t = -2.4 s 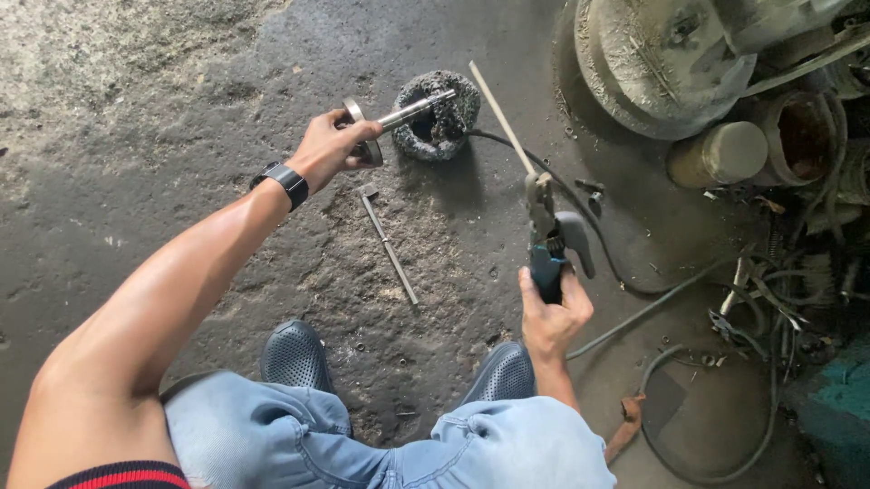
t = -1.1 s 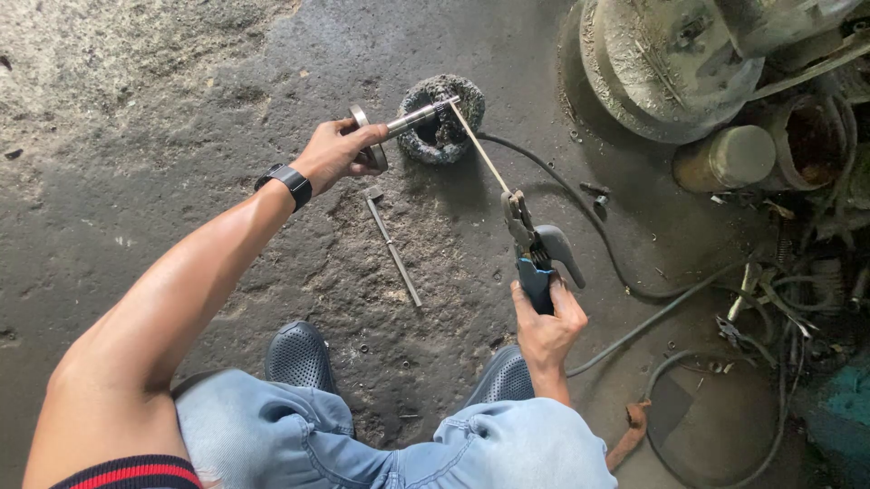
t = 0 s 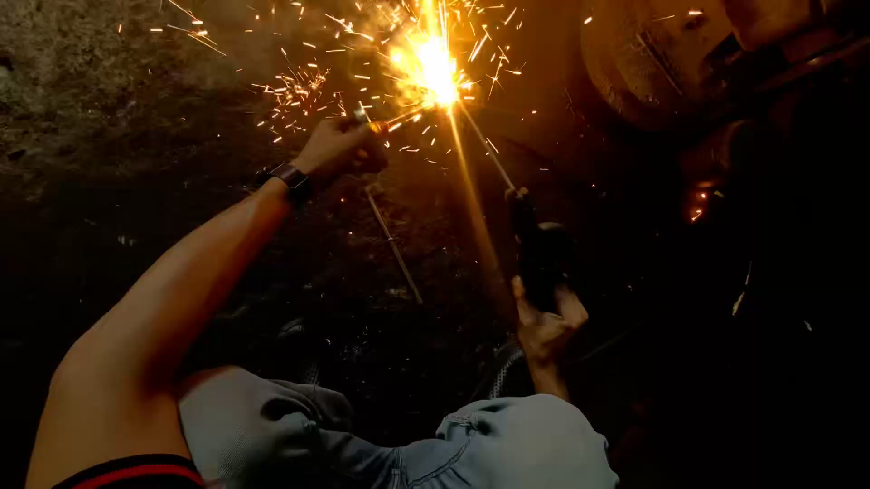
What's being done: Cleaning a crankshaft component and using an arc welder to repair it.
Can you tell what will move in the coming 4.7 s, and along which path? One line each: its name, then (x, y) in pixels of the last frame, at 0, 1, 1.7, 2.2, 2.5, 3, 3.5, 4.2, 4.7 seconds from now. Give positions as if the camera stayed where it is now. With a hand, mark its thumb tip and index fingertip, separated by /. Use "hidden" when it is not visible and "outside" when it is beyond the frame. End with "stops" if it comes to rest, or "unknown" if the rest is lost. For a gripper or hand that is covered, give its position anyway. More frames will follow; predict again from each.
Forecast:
steel crankshaft half: (389, 126) (394, 125) (394, 124) (393, 124) (374, 135) (391, 124) (393, 125) (375, 138) (394, 125)
blue electrode holder with welding rod: (536, 253) (528, 250) (532, 249) (527, 247) (527, 246) (532, 245) (525, 245) (524, 245) (563, 242)
right hand: (531, 293)/(538, 268) (513, 280)/(533, 271) (514, 279)/(535, 273) (513, 278)/(533, 269) (516, 275)/(538, 256) (513, 273)/(538, 268) (510, 276)/(531, 265) (514, 274)/(540, 259) (540, 271)/(572, 259)

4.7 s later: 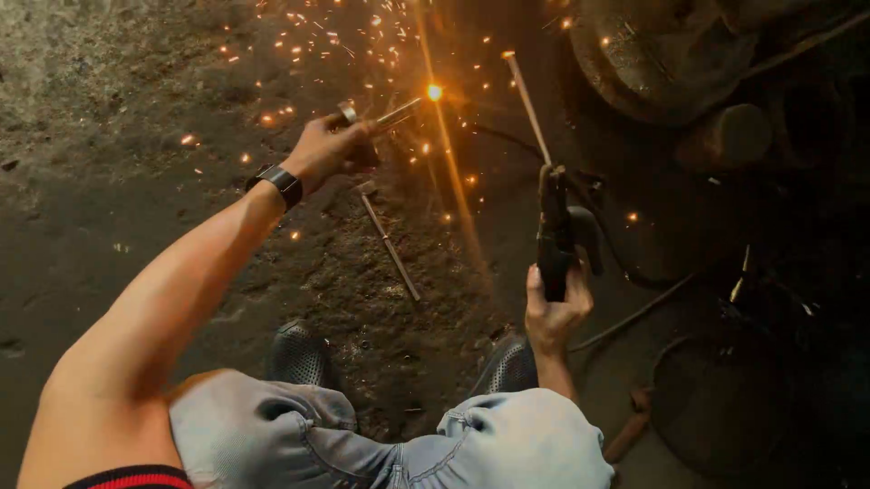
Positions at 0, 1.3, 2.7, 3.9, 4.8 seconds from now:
steel crankshaft half: (382, 122) (324, 194) (337, 191) (301, 186) (318, 170)
blue electrode holder with welding rod: (555, 234) (564, 268) stops
small metal chipping hammer: (389, 244) (394, 240) (397, 172) (395, 239) (408, 254)
left hand: (372, 125)/(368, 125) (313, 200)/(318, 207) (323, 184)/(337, 211) (277, 220)/(285, 183) (286, 186)/(341, 191)
right hand: (532, 264)/(565, 250) (428, 281)/(430, 261) (408, 168)/(398, 165) (400, 204)/(402, 202) (359, 212)/(333, 189)

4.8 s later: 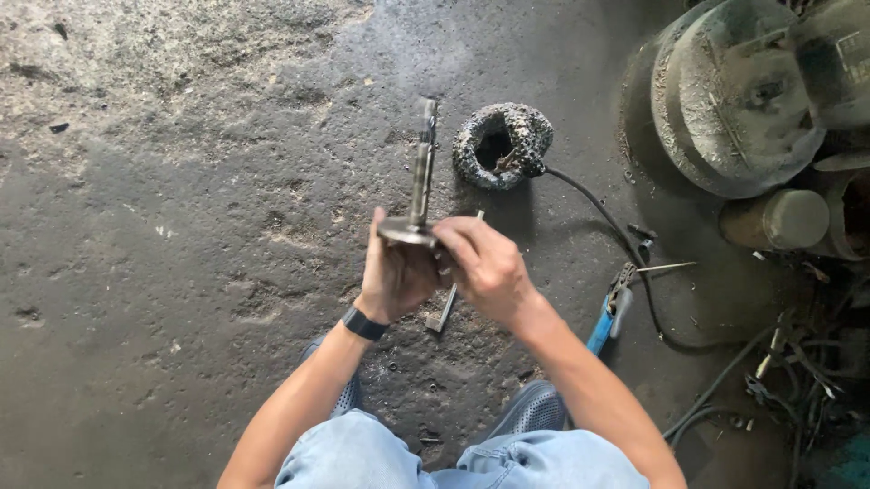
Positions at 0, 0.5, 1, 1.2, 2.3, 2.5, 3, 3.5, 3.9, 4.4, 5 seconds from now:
steel crankshaft half: (419, 201) (440, 204) (460, 191) (455, 169) (472, 162) (469, 161) (467, 159) (465, 157) (465, 158) (448, 163) (470, 156)
blue electrode holder with welding rod: (610, 311) (610, 311) (610, 311) (610, 311) (692, 317) (620, 307) (595, 303) stops
left hand: (376, 209)/(436, 225) (393, 209)/(442, 220) (437, 217)/(432, 194) (442, 194)/(436, 166) (460, 180)/(445, 160) (458, 177)/(443, 161) (456, 163)/(443, 161) (454, 162)/(437, 157) (454, 163)/(438, 157) (461, 164)/(449, 172) (457, 162)/(446, 163)
right hand: (454, 250)/(440, 227) (458, 243)/(457, 221) (475, 255)/(482, 230) (584, 315)/(595, 302) (647, 335)/(673, 331) (595, 332)/(620, 329) (575, 328)/(601, 321) (572, 328)/(593, 320) stops

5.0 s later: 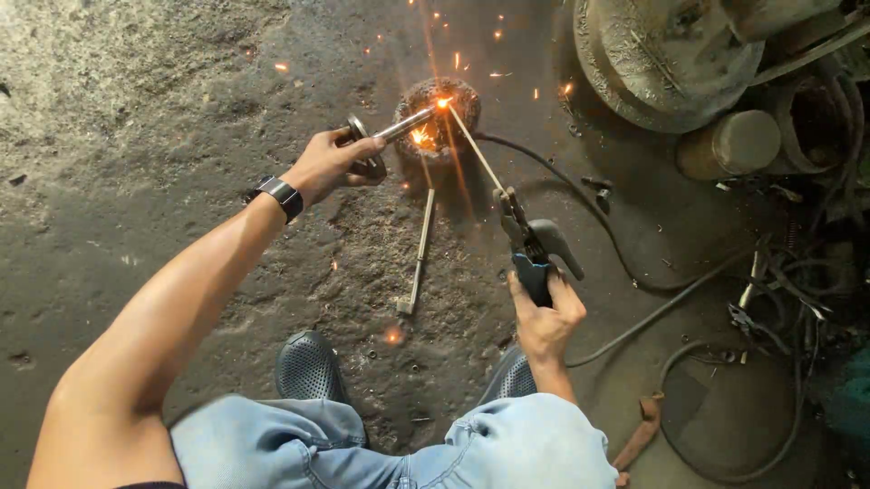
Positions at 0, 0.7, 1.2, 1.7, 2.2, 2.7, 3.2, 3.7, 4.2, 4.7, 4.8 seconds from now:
steel crankshaft half: (390, 133) (366, 143) (383, 136) stops
left hand: (376, 140)/(372, 145) (379, 143)/(371, 149) (376, 141)/(374, 147) (378, 142)/(373, 143) (376, 143)/(373, 144) (378, 141)/(376, 148) (368, 126)/(374, 151) (369, 129)/(372, 154) (372, 126)/(381, 159) (370, 127)/(377, 147) (370, 128)/(377, 148)

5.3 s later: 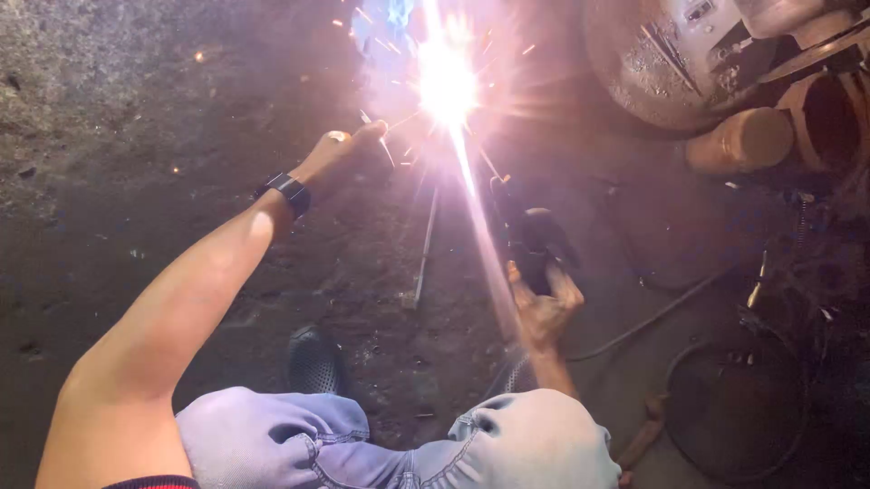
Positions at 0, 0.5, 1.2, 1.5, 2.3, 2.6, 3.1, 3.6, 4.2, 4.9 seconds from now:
steel crankshaft half: (389, 132) (395, 130) (396, 130) (385, 137) (400, 123) (346, 148) (351, 206) (356, 201) stops
blue electrode holder with welding rod: (527, 239) (528, 238) (524, 237) (526, 241) (587, 261) (575, 263) stops
small metal chipping hammer: (426, 250) (426, 250) (426, 250) (426, 250) (426, 250) (426, 250) (436, 234) (432, 180) (413, 187) (408, 185)
left hand: (376, 130)/(372, 162) (375, 123)/(383, 147) (376, 124)/(381, 148) (380, 131)/(373, 155) (386, 126)/(384, 128) (325, 156)/(328, 161) (338, 205)/(349, 222) (342, 198)/(361, 214) (333, 196)/(358, 213) (330, 198)/(360, 218)
right hand: (513, 264)/(533, 252) (512, 265)/(536, 257) (509, 266)/(527, 255) (511, 266)/(529, 255) (568, 280)/(589, 272) (512, 284)/(541, 278) (433, 232)/(442, 233) (428, 177)/(419, 165) (406, 185)/(401, 174) (403, 180)/(399, 171)

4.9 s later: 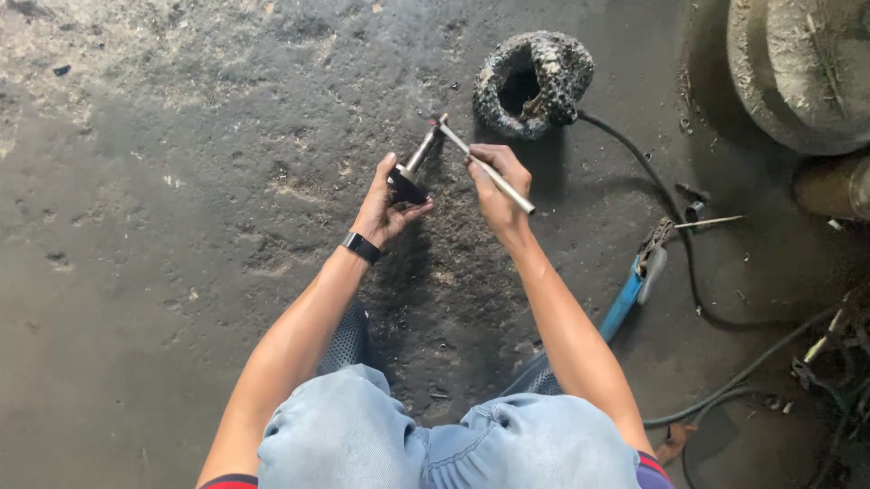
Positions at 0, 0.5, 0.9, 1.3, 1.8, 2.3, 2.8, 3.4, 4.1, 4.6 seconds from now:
steel crankshaft half: (415, 166) (414, 161) (397, 163) (409, 177) (457, 143) (486, 112) (474, 88) (492, 94) (488, 103) (486, 109)
blue electrode holder with welding rod: (636, 280) (636, 280) (636, 280) (636, 280) (636, 280) (636, 280) (641, 284) (759, 282) (639, 266) (613, 260)
small metal chipping hammer: (481, 164) (482, 159) (519, 177) (502, 222) (489, 232) stops
left hand: (387, 158)/(412, 184) (404, 163)/(408, 185) (405, 182)/(366, 161) (393, 223)/(380, 156) (435, 152)/(436, 134) (449, 89)/(452, 111) (465, 96)/(459, 82) (479, 105)/(465, 97) (477, 111)/(466, 102) (479, 127)/(464, 113)
right hand: (479, 159)/(476, 148) (474, 156)/(472, 145) (510, 160)/(503, 157) (502, 200)/(500, 227) (476, 212)/(482, 202) (487, 187)/(500, 169) (637, 316)/(660, 315) (699, 312)/(719, 322) (611, 299)/(641, 297) (594, 297)/(623, 288)

